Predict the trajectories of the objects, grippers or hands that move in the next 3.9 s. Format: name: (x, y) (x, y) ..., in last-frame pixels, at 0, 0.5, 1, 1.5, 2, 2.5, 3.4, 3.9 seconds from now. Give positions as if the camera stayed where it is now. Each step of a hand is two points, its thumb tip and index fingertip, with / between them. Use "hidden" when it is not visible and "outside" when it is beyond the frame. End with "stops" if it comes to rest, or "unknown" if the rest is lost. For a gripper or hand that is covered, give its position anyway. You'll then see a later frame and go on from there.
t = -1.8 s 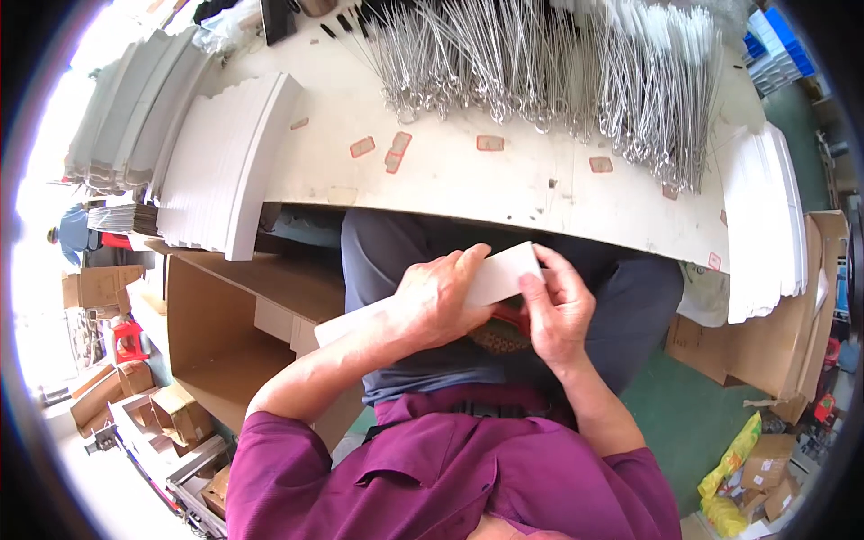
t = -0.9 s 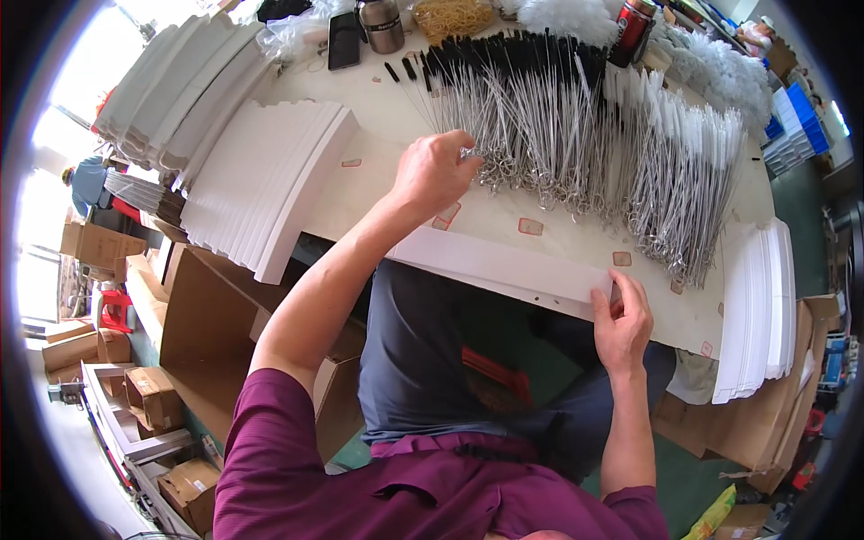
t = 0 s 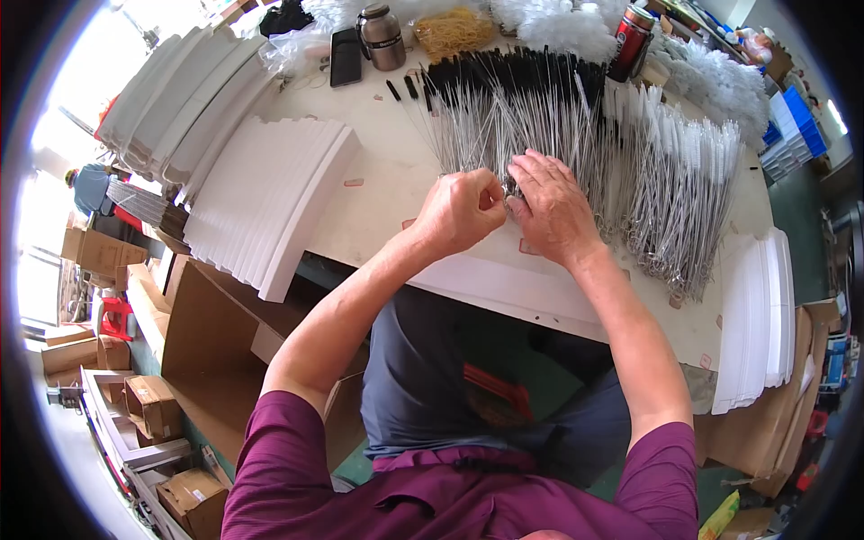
bunch of black-bristled wire brushes: hidden hidden (443, 118) (452, 148) (410, 174) (563, 317) (563, 334) (555, 368)
left hand: (494, 203)/(490, 197) (460, 179)/(454, 174) (447, 154)/(444, 158) (395, 213)/(394, 215) (289, 194)/(273, 197) (499, 315)/(421, 274) (529, 284)/(537, 288) (543, 333)/(514, 347)
right hand: (516, 199)/(516, 166) (514, 195)/(514, 165) (475, 193)/(475, 153) (465, 183)/(481, 135) (534, 168)/(533, 164) (524, 344)/(516, 310) (554, 349)/(539, 348) (539, 377)/(538, 362)

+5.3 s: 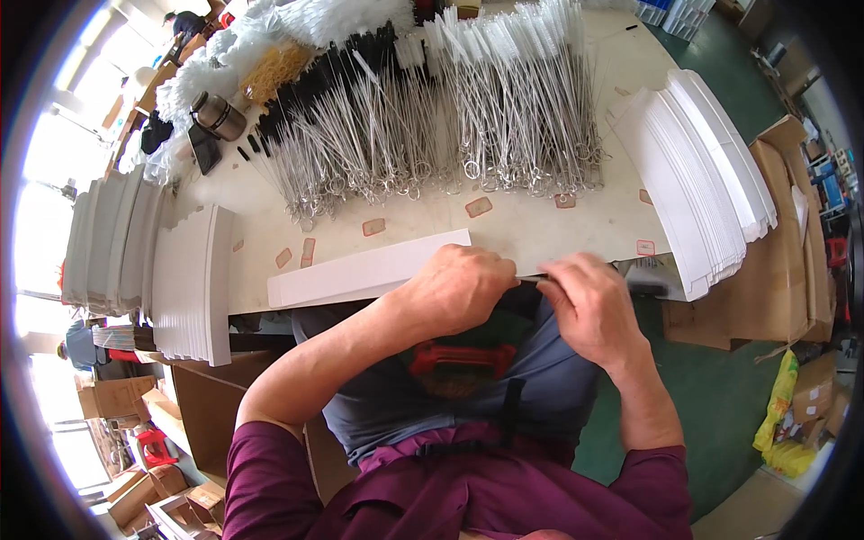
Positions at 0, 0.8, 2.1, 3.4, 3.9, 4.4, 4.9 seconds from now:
long white cardboard box: (370, 269) (370, 269) (370, 269) (370, 269) (280, 228) (256, 270) (269, 273)
bunch of black-bristled wire brushes: (532, 278) (601, 201) (539, 131) (503, 304) (520, 304) (434, 338) (428, 347)
bunch of white-bristled wire brushes: hidden hidden (365, 207) (495, 302) (513, 305) (431, 343) (425, 353)
left hand: (505, 286)/(495, 280) (484, 178)/(477, 170) (187, 114)/(210, 140) (392, 296)/(364, 240) (301, 278)/(305, 257) (245, 256)/(269, 232) (257, 262)/(282, 238)
right hand: (546, 281)/(552, 274) (606, 181)/(575, 196) (524, 102)/(505, 137) (497, 310)/(488, 326) (515, 318)/(510, 334) (441, 353)/(451, 354) (437, 359)/(450, 365)

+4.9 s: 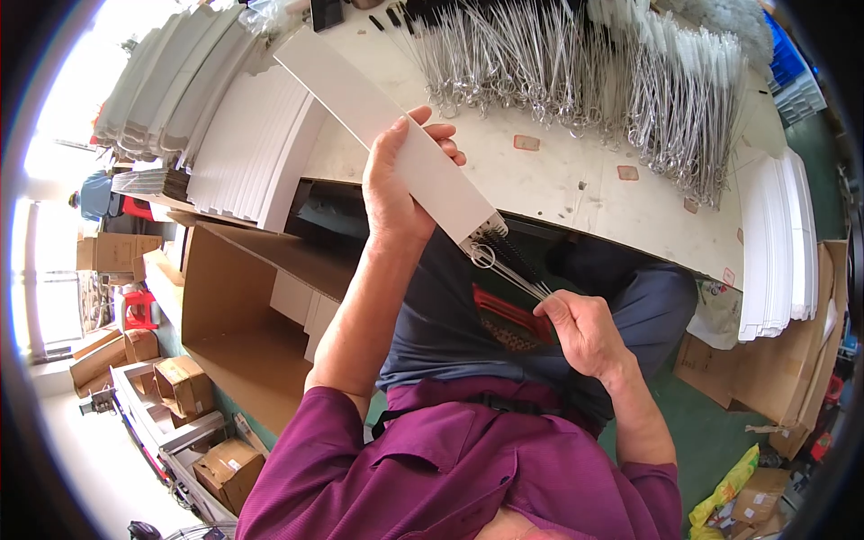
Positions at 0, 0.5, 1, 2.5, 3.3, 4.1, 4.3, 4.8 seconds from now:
long white cardboard box: (394, 140) (401, 151) (422, 185) (426, 294) (428, 295) (430, 303) (437, 302) (479, 298)
bunch of black-bristled wire brushes: (535, 283) (530, 266) hidden (535, 267) (532, 272) hidden hidden hidden
left hand: (395, 120)/(423, 111) (411, 138)/(441, 131) (451, 179)/(483, 178) (484, 297)/(489, 254) (483, 300)/(489, 255) (486, 302)/(492, 258) (493, 309)/(500, 250) (505, 313)/(508, 253)
right hand: (547, 299)/(544, 310) (549, 285)/(552, 307) (501, 258)/(539, 216) (556, 260)/(549, 251) (549, 276)/(548, 267) (522, 284)/(527, 282) (536, 289)/(531, 276) (531, 290)/(529, 273)

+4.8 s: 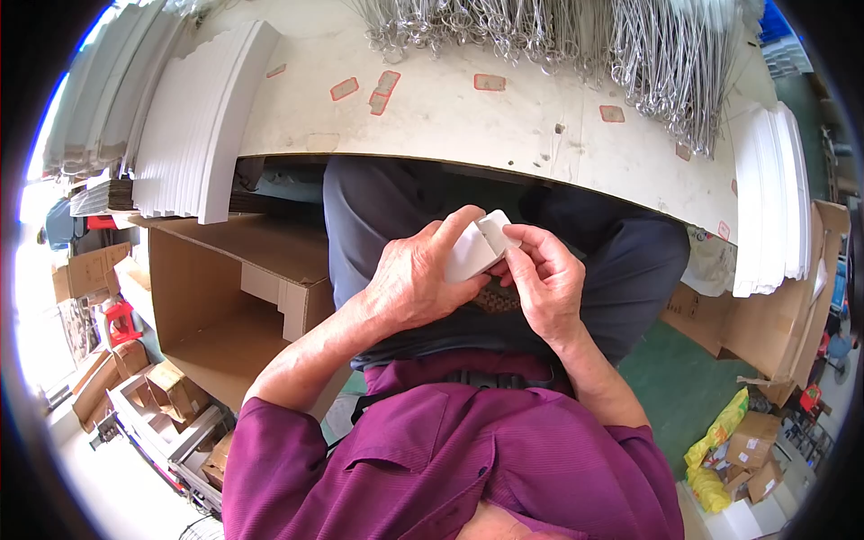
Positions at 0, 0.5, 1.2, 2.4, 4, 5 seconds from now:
long white cardboard box: (448, 263) (457, 263) (460, 263) (463, 261) (455, 260) (239, 112)
left hand: (479, 278)/(477, 211) (475, 279)/(481, 232) (478, 281)/(481, 228) (483, 280)/(471, 221) (473, 279)/(463, 230) (242, 94)/(242, 82)
right hand: (506, 251)/(503, 231) (520, 241)/(507, 233) (521, 237)/(494, 245) (486, 266)/(486, 244) (467, 274)/(475, 232) (596, 204)/(593, 199)

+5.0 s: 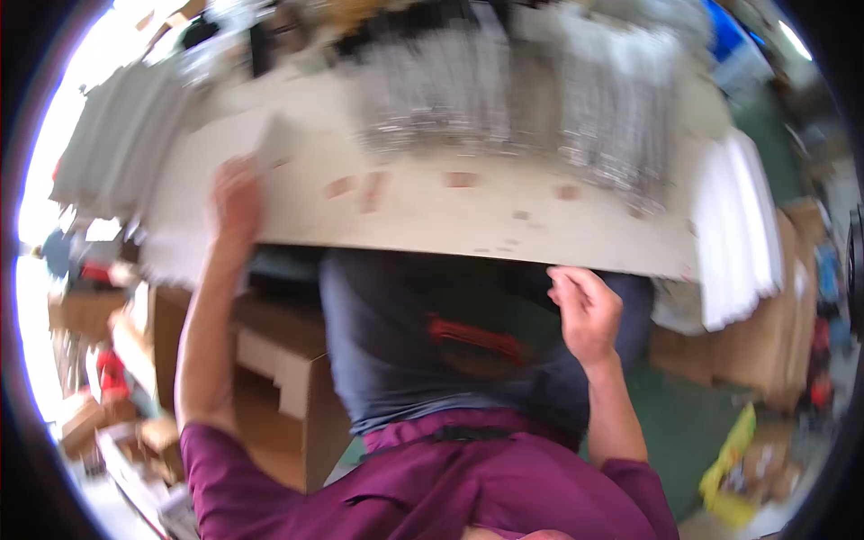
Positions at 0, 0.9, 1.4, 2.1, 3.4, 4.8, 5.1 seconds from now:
long white cardboard box: hidden (723, 232) (515, 227) (449, 248) (450, 259) (469, 219) (474, 234)
left hand: (251, 176)/(252, 164) (380, 230)/(386, 195) (513, 291)/(540, 233) (487, 265)/(506, 220) (491, 282)/(517, 239) (460, 242)/(463, 192) (466, 264)/(461, 210)
right hand: (564, 277)/(561, 272) (718, 294)/(741, 278) (588, 290)/(605, 240) (531, 284)/(553, 249) (572, 272)/(550, 271) (544, 244)/(541, 204) (530, 268)/(533, 221)

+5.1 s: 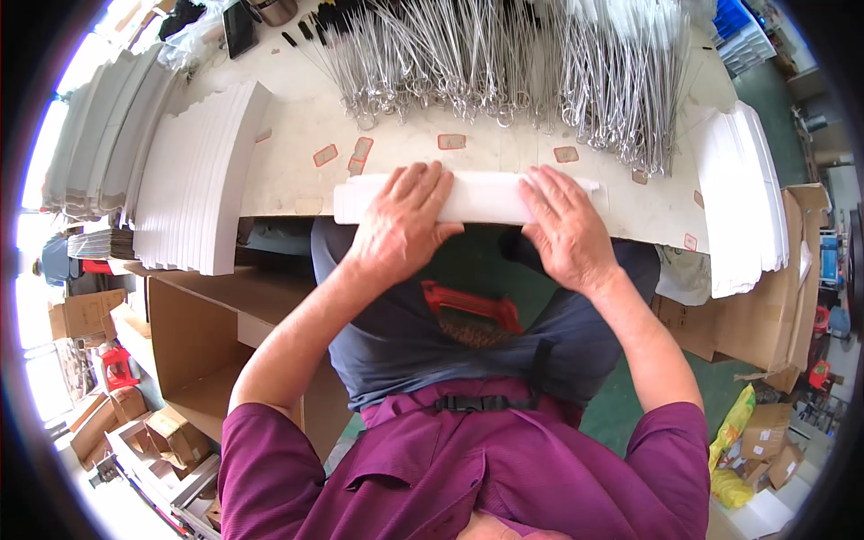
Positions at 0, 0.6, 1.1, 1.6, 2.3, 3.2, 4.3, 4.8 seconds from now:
long white cardboard box: (464, 197) (475, 204) (451, 263) (421, 304) (424, 319) (423, 335) (453, 311) (455, 305)
left hand: (457, 229)/(449, 172) (404, 231)/(389, 171) (464, 296)/(455, 246) (467, 304)/(456, 240) (472, 315)/(474, 258) (472, 318)/(461, 273) (473, 322)/(461, 284) (467, 316)/(459, 272)
right hand: (524, 231)/(526, 182) (553, 234)/(567, 184) (490, 268)/(483, 237) (478, 284)/(480, 270) (481, 293)/(483, 291) (476, 287)/(476, 288) (478, 289)/(478, 292) (464, 309)/(470, 273)

